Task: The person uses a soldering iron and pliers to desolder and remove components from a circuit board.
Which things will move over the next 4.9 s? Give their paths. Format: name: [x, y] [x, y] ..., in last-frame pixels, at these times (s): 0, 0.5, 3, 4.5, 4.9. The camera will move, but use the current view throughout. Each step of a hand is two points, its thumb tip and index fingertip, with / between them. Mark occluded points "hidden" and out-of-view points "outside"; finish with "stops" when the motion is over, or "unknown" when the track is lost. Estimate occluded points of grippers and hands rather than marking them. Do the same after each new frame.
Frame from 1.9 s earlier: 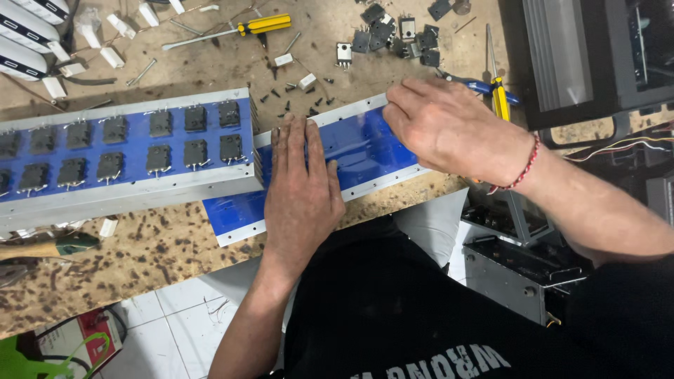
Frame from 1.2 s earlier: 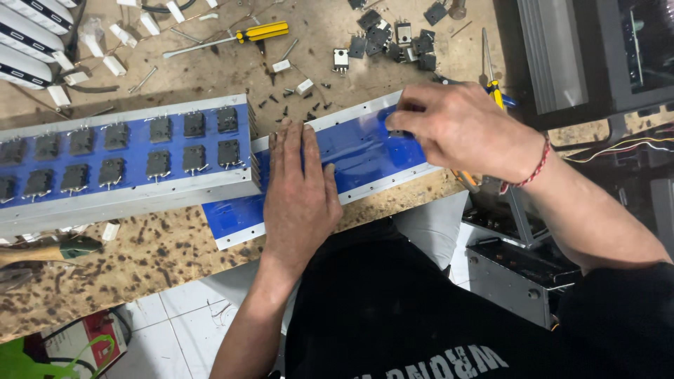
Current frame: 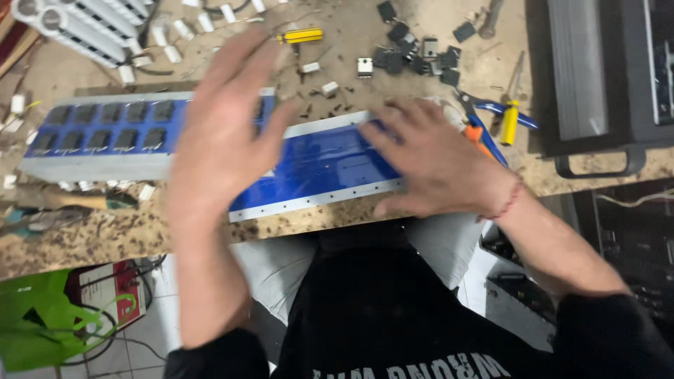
aluminium heatsink with blue pad and two rows of transistors: [145, 135] [146, 137] [308, 158] [301, 168] [301, 168]
aluminium heatsink with bare blue pad: [321, 168] [328, 168] hidden outside outside
yellow and black handled screwdriver: [512, 108] [512, 108] [512, 108] [445, 118] [438, 122]
left hand: [309, 97]/[294, 44] [201, 199]/[231, 75] [345, 192]/[375, 116] [311, 211]/[306, 129] [309, 210]/[306, 129]
right hand: [373, 213]/[358, 124] [352, 215]/[308, 140] unknown

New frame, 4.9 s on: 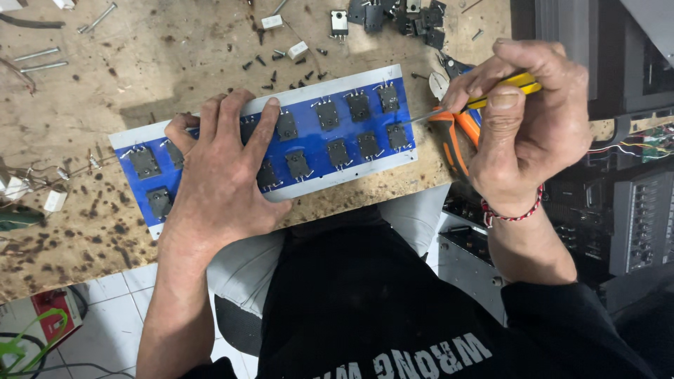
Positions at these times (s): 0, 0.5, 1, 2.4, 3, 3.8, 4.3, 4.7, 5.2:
yellow and black handled screwdriver: [480, 102] [480, 104] [482, 102] [455, 71] [459, 102] [464, 101] [407, 67] [213, 76] [386, 72]
left hand: [284, 202]/[275, 105] [289, 205]/[274, 105] [290, 206]/[273, 104] [290, 209]/[272, 105] [420, 130]/[430, 103] [457, 114]/[444, 123] [409, 95]/[420, 95] [269, 88]/[262, 80] [394, 89]/[401, 87]
right hand: [507, 85]/[505, 50] [498, 92]/[488, 69] [498, 91]/[494, 57] [489, 27]/[458, 82] [456, 116]/[460, 108] [450, 85]/[466, 65] [468, 72]/[475, 65] [422, 110]/[413, 126] outside/[406, 26]

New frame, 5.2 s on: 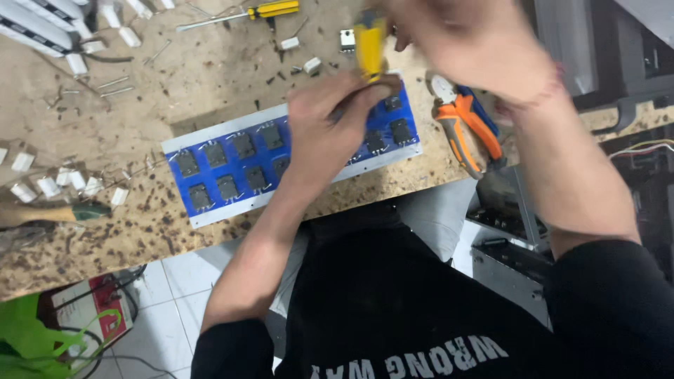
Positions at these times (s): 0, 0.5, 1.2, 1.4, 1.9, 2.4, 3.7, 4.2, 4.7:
yellow and black handled screwdriver: [372, 69] [416, 61] [425, 62] [421, 69] [424, 74] [415, 77] [414, 83] [429, 81] [472, 38]
left hand: [384, 86]/[391, 84] [417, 74]/[422, 81] [416, 73]/[411, 93] [404, 76]/[416, 87] [394, 87]/[412, 97] [418, 83]/[399, 106] [418, 94]/[394, 111] [388, 105]/[411, 92] [392, 103]/[406, 84]
right hand: [396, 5]/[392, 33] [408, 37]/[448, 48] unknown

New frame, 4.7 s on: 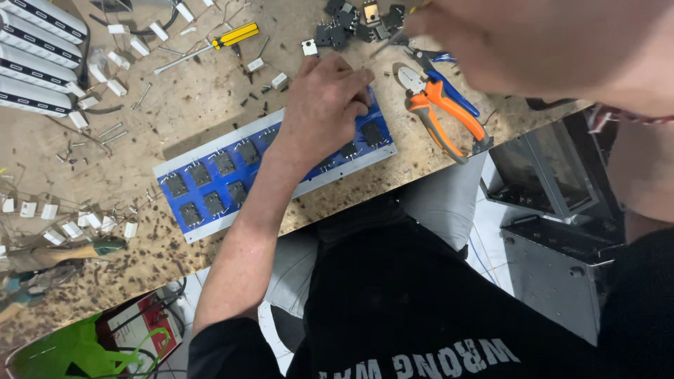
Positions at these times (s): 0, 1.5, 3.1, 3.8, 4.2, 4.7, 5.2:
yellow and black handled screwdriver: [411, 29] [342, 88] [333, 89] [338, 83] [325, 108] [393, 72] [404, 97]
left hand: [359, 103]/[367, 83] [335, 108]/[345, 103] [333, 112]/[340, 102] [315, 115]/[338, 100] [329, 119]/[332, 119] [326, 111]/[346, 96] [342, 122]/[351, 115]
right hand: [420, 15]/[451, 63] [345, 67]/[369, 82] [354, 26]/[408, 48] [368, 26]/[389, 40] [318, 126]/[287, 103] [394, 59]/[420, 51] [406, 97]/[422, 82]

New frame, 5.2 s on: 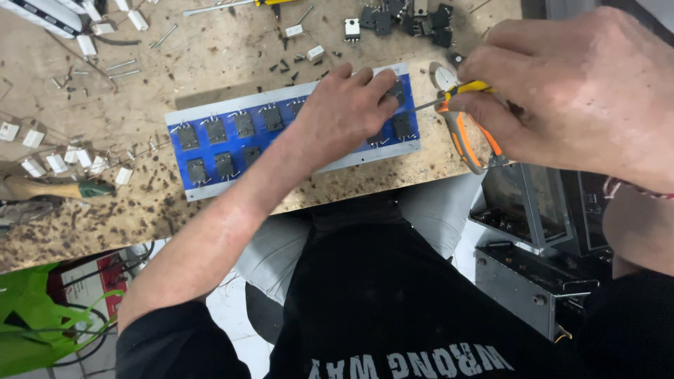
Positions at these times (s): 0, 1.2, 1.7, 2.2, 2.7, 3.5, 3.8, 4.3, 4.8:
yellow and black handled screwdriver: [457, 92] [370, 97] [369, 109] [395, 88] [393, 103] [393, 91] [385, 96] [418, 68] [370, 96]
left hand: [372, 108]/[382, 103] [367, 112]/[378, 120] [353, 125]/[371, 136] [375, 113]/[388, 120] [384, 119]/[394, 114] [377, 123]/[390, 121] [344, 125]/[362, 125] [320, 69]/[352, 47] [333, 112]/[365, 108]
right hand: [460, 91]/[479, 80] [363, 93]/[344, 58] [398, 97]/[417, 121] [354, 92]/[432, 74] [397, 77]/[429, 71] [403, 87]/[400, 51] [338, 118]/[399, 56] [450, 41]/[445, 98] [427, 66]/[413, 94]

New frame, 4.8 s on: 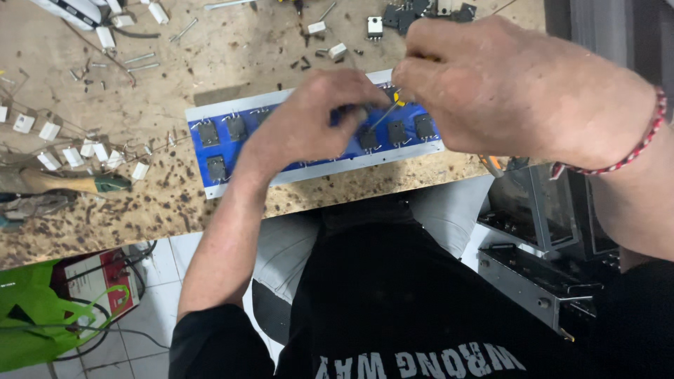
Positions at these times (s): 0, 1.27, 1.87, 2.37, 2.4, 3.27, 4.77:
yellow and black handled screwdriver: [399, 97] [386, 109] [371, 113] [378, 108] [378, 109] [443, 39] [401, 74]
left hand: [359, 112]/[391, 109] [376, 129]/[385, 123] [352, 125]/[374, 113] [360, 133]/[370, 125] [361, 134]/[368, 131] [362, 127]/[386, 113] [372, 106]/[388, 92]
right hand: [459, 67]/[445, 95] [390, 88]/[459, 101] [419, 93]/[396, 102] [418, 109]/[380, 108] [423, 114]/[370, 115] [433, 48]/[455, 68] [396, 67]/[415, 74]

